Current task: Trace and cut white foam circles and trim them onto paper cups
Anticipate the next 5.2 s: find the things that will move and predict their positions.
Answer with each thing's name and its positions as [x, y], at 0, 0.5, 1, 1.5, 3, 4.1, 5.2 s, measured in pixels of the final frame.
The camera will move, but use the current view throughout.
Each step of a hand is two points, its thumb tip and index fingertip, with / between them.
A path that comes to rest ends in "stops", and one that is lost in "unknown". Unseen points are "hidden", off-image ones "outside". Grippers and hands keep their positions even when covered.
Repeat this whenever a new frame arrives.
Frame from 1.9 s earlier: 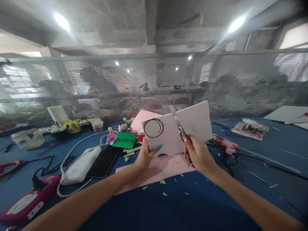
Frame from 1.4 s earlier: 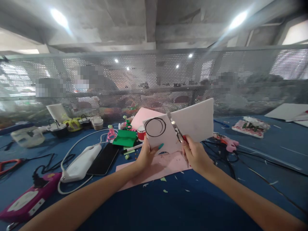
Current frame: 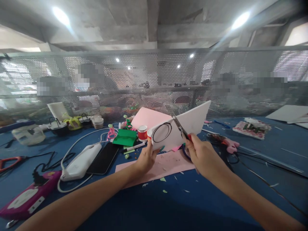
large white foam sheet: [181, 127] [181, 128] [181, 129] [181, 130] [178, 129] [177, 128] [184, 115]
red and black utility knife: [186, 135] [186, 134] [184, 136] [184, 136] [182, 144] [178, 142] [181, 141]
left hand: [160, 149]/[155, 135] [163, 143]/[159, 125] [159, 138]/[162, 133] [158, 136]/[161, 131] [156, 134]/[155, 133] [156, 135]/[154, 132] [153, 129]/[150, 129]
right hand: [185, 139]/[185, 144] [187, 140]/[186, 144] [185, 143]/[185, 146] [185, 143]/[185, 145] [183, 148]/[183, 150] [181, 148]/[182, 148] [183, 145]/[182, 146]

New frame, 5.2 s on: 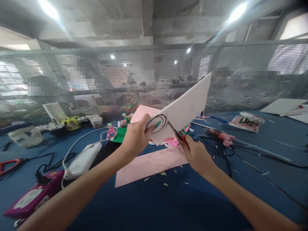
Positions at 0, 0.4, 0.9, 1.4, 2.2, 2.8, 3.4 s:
large white foam sheet: [182, 112] [183, 108] [181, 113] [183, 107] [178, 131] [164, 103] [147, 139]
red and black utility knife: [180, 137] [182, 137] [183, 138] [191, 129] [185, 135] [186, 134] [191, 141]
left hand: [152, 126]/[149, 127] [154, 126]/[151, 127] [156, 129]/[154, 129] [158, 129]/[153, 128] [155, 131]/[157, 133] [164, 138]/[161, 130] [191, 173]/[186, 167]
right hand: [181, 141]/[180, 142] [182, 140]/[181, 140] [183, 140]/[182, 141] [191, 132]/[190, 136] [186, 138]/[185, 141] [186, 138]/[185, 140] [182, 146]/[187, 148]

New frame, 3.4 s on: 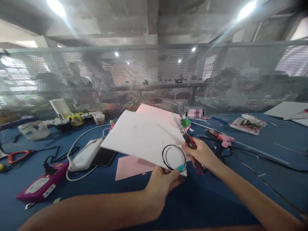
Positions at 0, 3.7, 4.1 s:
large white foam sheet: [147, 136] [140, 158] [141, 160]
red and black utility knife: [189, 140] hidden [191, 154]
left hand: [187, 168]/[182, 164] [149, 189]/[166, 172] [150, 191]/[166, 173]

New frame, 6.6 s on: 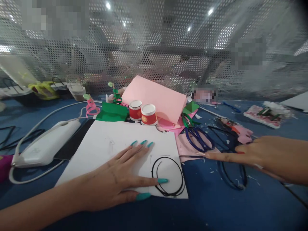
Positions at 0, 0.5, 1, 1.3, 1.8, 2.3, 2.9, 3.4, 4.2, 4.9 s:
large white foam sheet: [126, 156] [118, 156] [125, 151] [124, 142] [133, 138] [125, 140] [116, 78] [152, 94] stops
red and black utility knife: hidden [226, 129] hidden hidden hidden hidden hidden hidden [192, 147] [234, 147]
small white foam piece with traced circle: hidden hidden hidden hidden [181, 161] [184, 145] [215, 108] [181, 129] [146, 130] [147, 133]
left hand: [137, 191]/[161, 184] [138, 184]/[162, 179] [145, 180]/[154, 163] [133, 171]/[148, 154] [125, 172]/[141, 162] [124, 162]/[144, 150] [133, 119]/[168, 85] [181, 141]/[169, 104] [149, 142]/[135, 114] [151, 144]/[141, 112]

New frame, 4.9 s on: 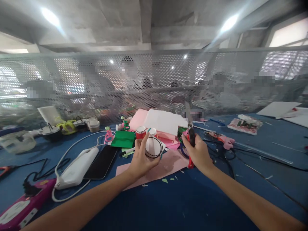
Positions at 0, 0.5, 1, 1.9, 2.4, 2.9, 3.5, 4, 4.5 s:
red and black utility knife: [192, 141] [191, 138] [180, 120] [170, 149] [172, 153] stops
left hand: [158, 156]/[149, 133] [159, 154]/[149, 133] [158, 155]/[148, 133] [162, 160]/[145, 134] [163, 163]/[151, 134] unknown
right hand: [183, 138]/[185, 140] [184, 139]/[186, 141] [177, 121]/[177, 123] [173, 151]/[173, 150] [175, 154]/[175, 155] [175, 154]/[173, 154] [178, 154]/[174, 154] [172, 153]/[175, 156] [174, 152]/[176, 154]

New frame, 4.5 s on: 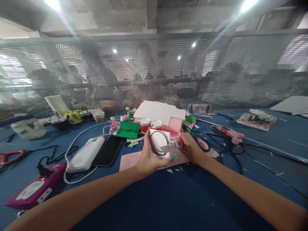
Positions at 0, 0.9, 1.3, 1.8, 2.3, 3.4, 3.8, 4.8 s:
red and black utility knife: [180, 144] [181, 147] [181, 147] [180, 146] [180, 144] [189, 137] [183, 144] [182, 148]
small white foam piece with traced circle: [160, 143] [165, 150] [166, 150] [168, 151] [163, 145] [163, 145] [164, 147] hidden
left hand: [175, 157]/[153, 128] [181, 167]/[164, 134] [180, 169]/[163, 135] [179, 170]/[161, 136] [176, 161]/[160, 133] [176, 160]/[159, 132] [177, 163]/[162, 133] unknown
right hand: [179, 143]/[181, 146] [178, 143]/[179, 147] [179, 143]/[179, 147] [177, 143]/[178, 147] [177, 145]/[178, 146] [184, 138]/[189, 140] [179, 144]/[181, 146] [179, 147]/[180, 148]

